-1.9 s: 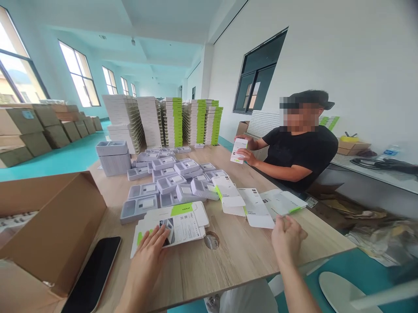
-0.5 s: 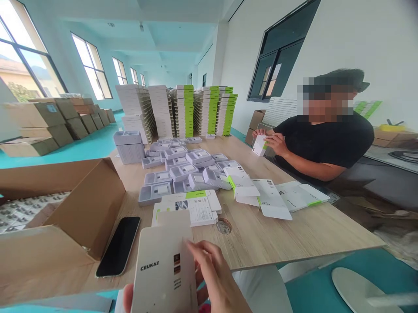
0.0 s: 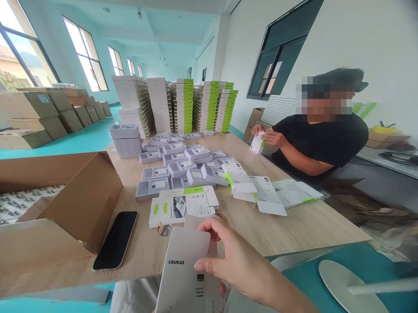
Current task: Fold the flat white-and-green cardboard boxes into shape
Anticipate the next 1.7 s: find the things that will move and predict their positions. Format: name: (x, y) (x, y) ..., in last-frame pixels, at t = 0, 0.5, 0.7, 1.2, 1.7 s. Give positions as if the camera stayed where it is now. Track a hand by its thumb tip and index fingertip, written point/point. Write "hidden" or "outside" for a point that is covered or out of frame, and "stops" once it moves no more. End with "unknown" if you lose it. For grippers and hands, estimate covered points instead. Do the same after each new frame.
white-and-green cardboard box: (188, 276) (195, 264) (192, 249) (192, 241) (193, 244)
right hand: (197, 265)/(198, 240) (198, 238)/(200, 211) (205, 229)/(194, 222) (204, 242)/(199, 233) (205, 246)/(204, 231)

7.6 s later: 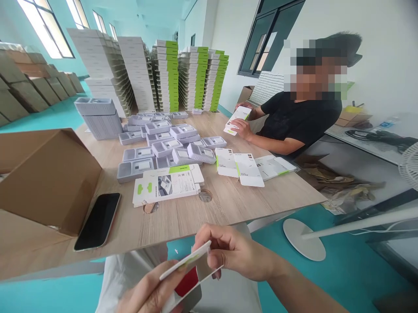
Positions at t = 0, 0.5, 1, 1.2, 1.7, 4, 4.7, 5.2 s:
white-and-green cardboard box: (189, 280) (175, 273) (175, 280) (173, 280) (173, 286) (174, 243) (179, 216) (222, 161)
right hand: (205, 264)/(198, 256) (196, 229)/(194, 232) (191, 238)/(195, 265) (188, 249)/(183, 240) (177, 266)/(175, 252) unknown

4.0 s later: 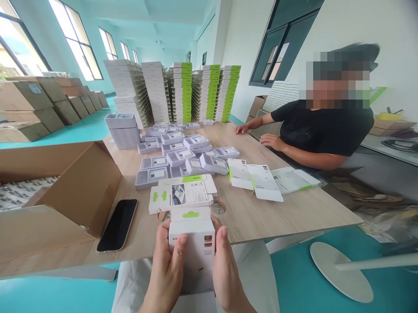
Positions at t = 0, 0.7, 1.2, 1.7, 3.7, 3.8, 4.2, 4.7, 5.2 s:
white-and-green cardboard box: (193, 252) (195, 229) (236, 174) (243, 178) stops
white-and-green cardboard box: (183, 193) (183, 193) (186, 192) (186, 188) (181, 221) (179, 223) (186, 226) (190, 237) (194, 242)
left hand: (184, 230)/(180, 222) (205, 248)/(191, 243) (171, 210)/(176, 192) (165, 193)/(167, 189) unknown

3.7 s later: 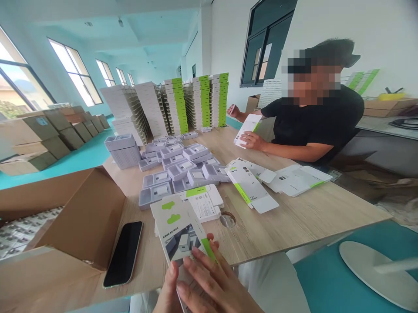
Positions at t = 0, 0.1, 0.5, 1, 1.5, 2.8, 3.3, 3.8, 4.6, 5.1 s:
white-and-green cardboard box: (185, 248) (183, 251) (191, 253) (196, 268) (200, 275) (200, 271) (202, 266) (207, 257) stops
right hand: (190, 301)/(178, 283) (193, 294)/(183, 271) (210, 281)/(206, 238) (212, 247)/(199, 250) (215, 250)/(204, 241) (220, 243)/(206, 247) (220, 242)/(210, 246) (223, 242)/(215, 241) (228, 239)/(219, 240) (221, 240)/(216, 243)

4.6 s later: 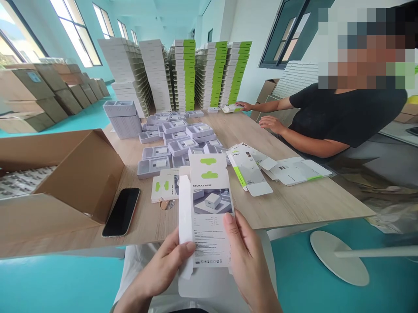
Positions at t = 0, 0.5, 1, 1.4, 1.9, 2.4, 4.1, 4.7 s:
white-and-green cardboard box: (209, 217) (207, 221) (208, 220) (208, 218) (194, 210) (188, 257) (198, 261) (206, 281)
left hand: (194, 237)/(203, 225) (184, 240)/(192, 226) (187, 242)/(200, 228) (188, 242)/(203, 232) (190, 233)/(169, 197) (188, 249)/(191, 226) (184, 242)/(186, 240) (190, 279)/(197, 259)
right hand: (224, 210)/(213, 211) (217, 210)/(210, 213) (219, 211)/(211, 211) (225, 210)/(214, 201) (201, 232)/(215, 207) (204, 225)/(197, 217) unknown

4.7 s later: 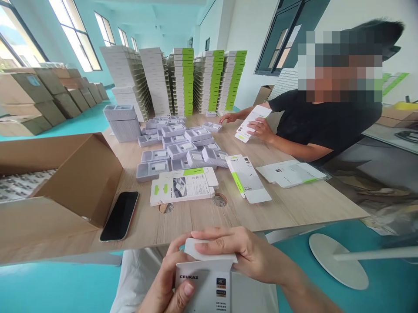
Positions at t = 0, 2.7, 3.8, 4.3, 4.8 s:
white-and-green cardboard box: (204, 283) (192, 285) (197, 286) (196, 282) (200, 286)
right hand: (215, 260)/(190, 247) (207, 256)/(208, 268) (220, 270)/(209, 292) (214, 253)/(207, 229) (213, 257)/(208, 254)

